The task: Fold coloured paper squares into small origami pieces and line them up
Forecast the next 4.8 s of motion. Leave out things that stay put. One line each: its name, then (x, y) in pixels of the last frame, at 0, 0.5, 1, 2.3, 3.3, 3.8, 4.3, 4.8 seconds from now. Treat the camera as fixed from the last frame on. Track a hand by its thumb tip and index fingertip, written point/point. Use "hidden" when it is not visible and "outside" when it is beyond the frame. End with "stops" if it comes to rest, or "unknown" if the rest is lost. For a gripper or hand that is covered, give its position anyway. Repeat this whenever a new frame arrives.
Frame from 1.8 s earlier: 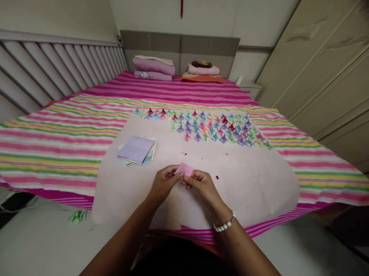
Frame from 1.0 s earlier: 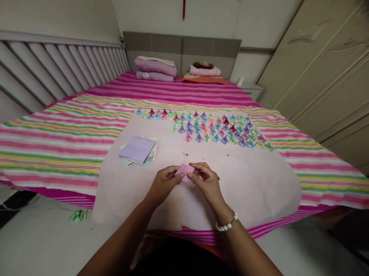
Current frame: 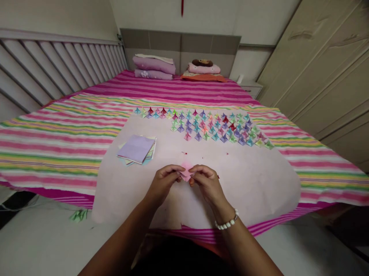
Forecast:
left hand: (182, 173)/(184, 170) (187, 174)/(184, 172) (186, 175)/(187, 168) (186, 172)/(186, 174) (185, 173)/(183, 172) (190, 174)/(189, 173) (186, 175)/(187, 167) (187, 177)/(192, 173)

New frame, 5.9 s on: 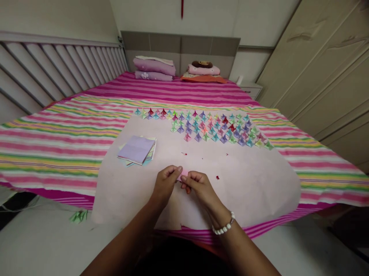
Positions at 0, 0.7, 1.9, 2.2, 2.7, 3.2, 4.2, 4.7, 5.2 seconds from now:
left hand: (184, 167)/(181, 178) (184, 174)/(179, 166) (184, 175)/(185, 173) (182, 172)/(184, 175) (187, 176)/(180, 176) (182, 170)/(176, 166) (186, 177)/(187, 177) (184, 175)/(184, 172) (182, 175)/(182, 175)
right hand: (181, 176)/(184, 186) (185, 176)/(189, 175) (187, 175)/(188, 174) (186, 176)/(188, 174) (186, 174)/(189, 164) (186, 173)/(191, 157) (187, 176)/(189, 173) (187, 175)/(188, 173) (185, 177)/(185, 174)

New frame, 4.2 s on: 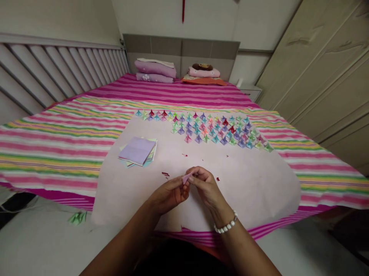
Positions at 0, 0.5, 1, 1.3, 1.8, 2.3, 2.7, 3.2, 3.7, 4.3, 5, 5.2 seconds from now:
pink origami paper piece: (187, 178) (185, 175) (184, 178) (184, 179) (184, 177) (184, 178) (184, 175) (187, 174) (188, 167) (186, 159) stops
left hand: (187, 178)/(188, 178) (184, 177)/(185, 173) (183, 176)/(183, 176) (184, 175)/(183, 177) (186, 176)/(184, 171) (183, 173)/(184, 176) (180, 169)/(182, 171) (183, 175)/(184, 173) (185, 167)/(187, 166) (184, 160)/(187, 160) stops
right hand: (188, 177)/(189, 174) (188, 176)/(189, 174) (186, 178)/(186, 176) (186, 178)/(187, 176) (186, 176)/(188, 167) (188, 175)/(190, 160) (189, 173)/(189, 168) (190, 169)/(191, 172) (190, 162)/(189, 166) (189, 158)/(187, 159) stops

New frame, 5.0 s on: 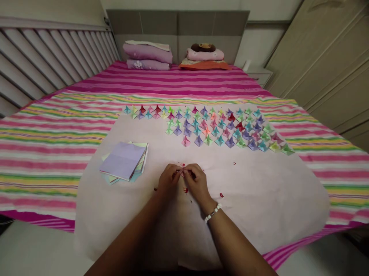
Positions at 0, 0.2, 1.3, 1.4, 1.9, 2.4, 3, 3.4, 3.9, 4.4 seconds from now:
pink origami paper piece: (182, 170) (183, 171) (185, 171) (186, 171) (186, 171) (187, 173) (159, 143) (124, 126) (125, 117) (124, 117)
left hand: (180, 171)/(183, 171) (181, 172)/(184, 170) (183, 172)/(185, 169) (184, 172)/(185, 171) (181, 173)/(186, 171) (183, 174)/(186, 172) (156, 142)/(157, 144) (120, 119)/(120, 123) (123, 115)/(122, 119) (125, 117)/(124, 118)
right hand: (185, 171)/(182, 171) (186, 171)/(183, 173) (189, 171)/(187, 171) (190, 172)/(187, 171) (192, 172)/(190, 170) (193, 172)/(190, 172) (196, 170)/(194, 170) (192, 171)/(191, 170) unknown

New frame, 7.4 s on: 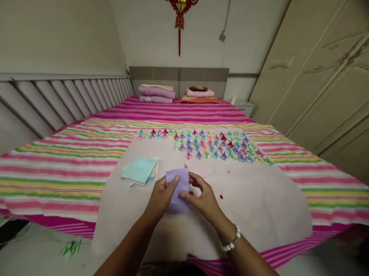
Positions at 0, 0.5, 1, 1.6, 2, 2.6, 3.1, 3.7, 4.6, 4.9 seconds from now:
lavender paper square: (178, 191) (192, 185) (188, 181) (177, 181) (179, 181) (184, 184) (194, 188) (195, 190) (188, 192) (189, 196)
left hand: (182, 176)/(184, 178) (190, 193)/(188, 183) (170, 172)/(176, 171) (178, 178)/(179, 170) (184, 185)/(187, 177) (193, 195)/(193, 194) (187, 192)/(187, 180) (188, 195)/(188, 183) (185, 187)/(184, 188) (187, 189)/(187, 190)
right hand: (179, 194)/(184, 172) (192, 184)/(192, 180) (197, 182)/(197, 179) (199, 198)/(192, 183) (192, 197)/(190, 196) (192, 192)/(193, 190) (192, 190)/(191, 182) (201, 181)/(198, 185) (198, 183)/(194, 187) (196, 184)/(194, 188)

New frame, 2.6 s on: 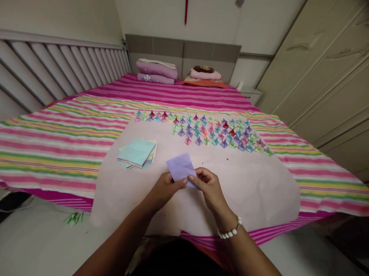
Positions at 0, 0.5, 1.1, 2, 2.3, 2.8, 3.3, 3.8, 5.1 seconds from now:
lavender paper square: (182, 169) (191, 172) (192, 175) (185, 177) (186, 180) (187, 180) (188, 178) (186, 178) (186, 167)
left hand: (190, 179)/(190, 178) (184, 176)/(184, 164) (184, 180)/(186, 167) (183, 171)/(181, 172) (184, 173)/(184, 174) (185, 173)/(185, 174) (185, 174)/(181, 169) (188, 180)/(187, 168) (176, 167)/(181, 165)
right hand: (189, 176)/(191, 174) (189, 174)/(189, 166) (199, 167)/(196, 170) (196, 168)/(192, 172) (195, 169)/(192, 173) (192, 171)/(191, 170) (188, 177)/(187, 171) (189, 178)/(184, 172) (188, 177)/(191, 169)

